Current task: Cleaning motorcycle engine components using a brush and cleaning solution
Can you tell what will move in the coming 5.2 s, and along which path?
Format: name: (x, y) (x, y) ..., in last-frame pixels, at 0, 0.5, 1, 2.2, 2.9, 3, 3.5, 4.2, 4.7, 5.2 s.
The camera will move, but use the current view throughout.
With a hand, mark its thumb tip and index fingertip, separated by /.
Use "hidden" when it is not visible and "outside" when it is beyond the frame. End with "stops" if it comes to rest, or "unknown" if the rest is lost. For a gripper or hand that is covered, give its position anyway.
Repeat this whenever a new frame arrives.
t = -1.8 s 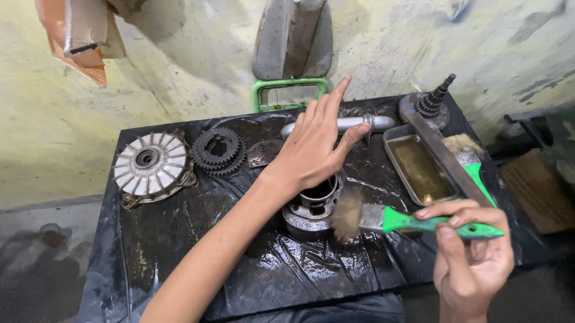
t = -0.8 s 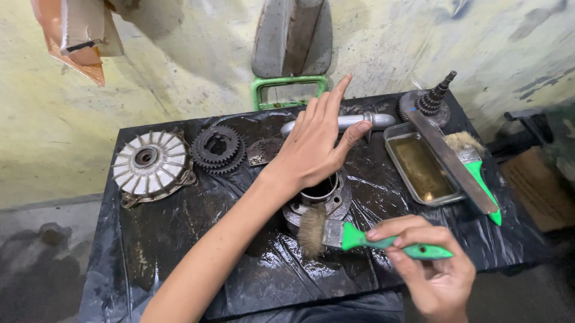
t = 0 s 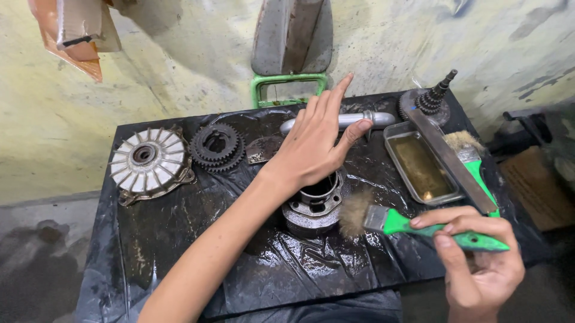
green-handled paintbrush: (413, 225) (398, 229) (406, 227) (425, 214) (373, 238) (386, 236) (413, 216) (378, 238) (350, 250) (405, 222)
right hand: (440, 235)/(451, 233) (431, 234)/(436, 229) (445, 229)/(449, 223) (460, 218)/(475, 212) (397, 246)/(407, 243) (412, 240)/(422, 240) (444, 218)/(460, 222) (403, 245)/(413, 243) (365, 265)/(374, 263) (435, 227)/(449, 229)

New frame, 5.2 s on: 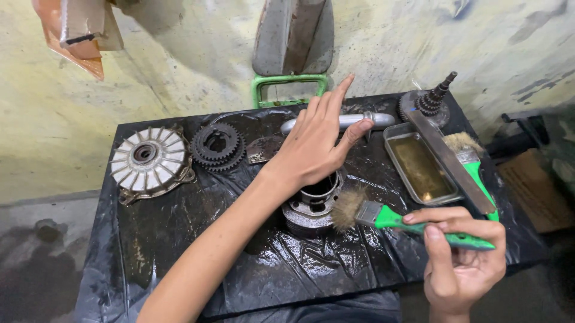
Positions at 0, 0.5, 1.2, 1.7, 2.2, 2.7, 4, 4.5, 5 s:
green-handled paintbrush: (404, 223) (411, 212) (372, 254) (374, 246) (349, 244) (401, 234) (391, 241) (378, 249) (340, 251)
right hand: (434, 227)/(449, 230) (437, 220)/(451, 221) (391, 273)/(397, 274) (399, 255)/(405, 254) (369, 256)/(373, 255) (434, 239)/(447, 235) (402, 253)/(402, 257) (398, 264)/(398, 262) (358, 269)/(352, 271)

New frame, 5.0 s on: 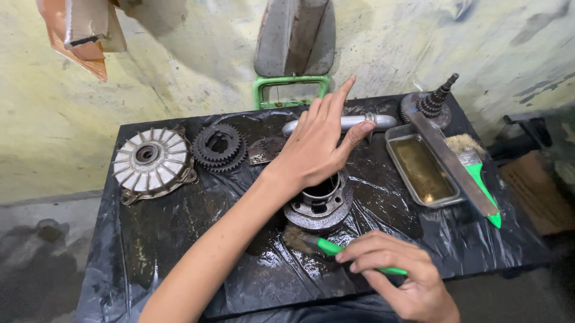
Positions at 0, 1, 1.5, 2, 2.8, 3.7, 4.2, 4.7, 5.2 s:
green-handled paintbrush: (341, 253) (401, 243) (306, 243) (376, 251) (372, 249) (381, 193) (379, 197) (368, 261) (392, 238)
right hand: (359, 271)/(353, 273) (415, 258)/(409, 263) (318, 265)/(308, 268) (397, 269)/(391, 266) (402, 265)/(398, 265) (400, 210)/(383, 171) (380, 205)/(379, 197) (374, 268)/(366, 258) (398, 246)/(392, 237)

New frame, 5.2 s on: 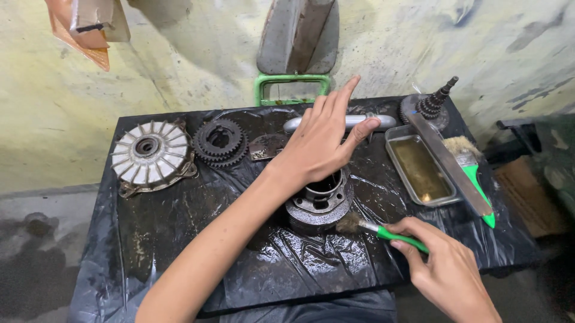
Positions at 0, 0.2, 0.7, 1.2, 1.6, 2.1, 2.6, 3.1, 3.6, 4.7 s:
green-handled paintbrush: (390, 236) (390, 234) (388, 211) (385, 232) (355, 261) (334, 258) (341, 258) (328, 254) (393, 239) (338, 261)
right hand: (397, 244)/(390, 235) (396, 242)/(390, 233) (394, 220)/(389, 209) (391, 241)/(388, 231) (362, 270)/(357, 257) (339, 269)/(340, 264) (343, 268)/(349, 265) (331, 264)/(342, 269) (395, 251)/(407, 254) (343, 272)/(349, 276)

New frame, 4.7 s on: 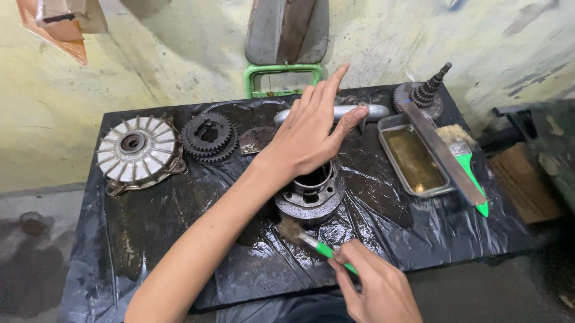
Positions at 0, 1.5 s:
green-handled paintbrush: (330, 254) (385, 205)
right hand: (336, 265)/(341, 269) (386, 212)/(400, 216)

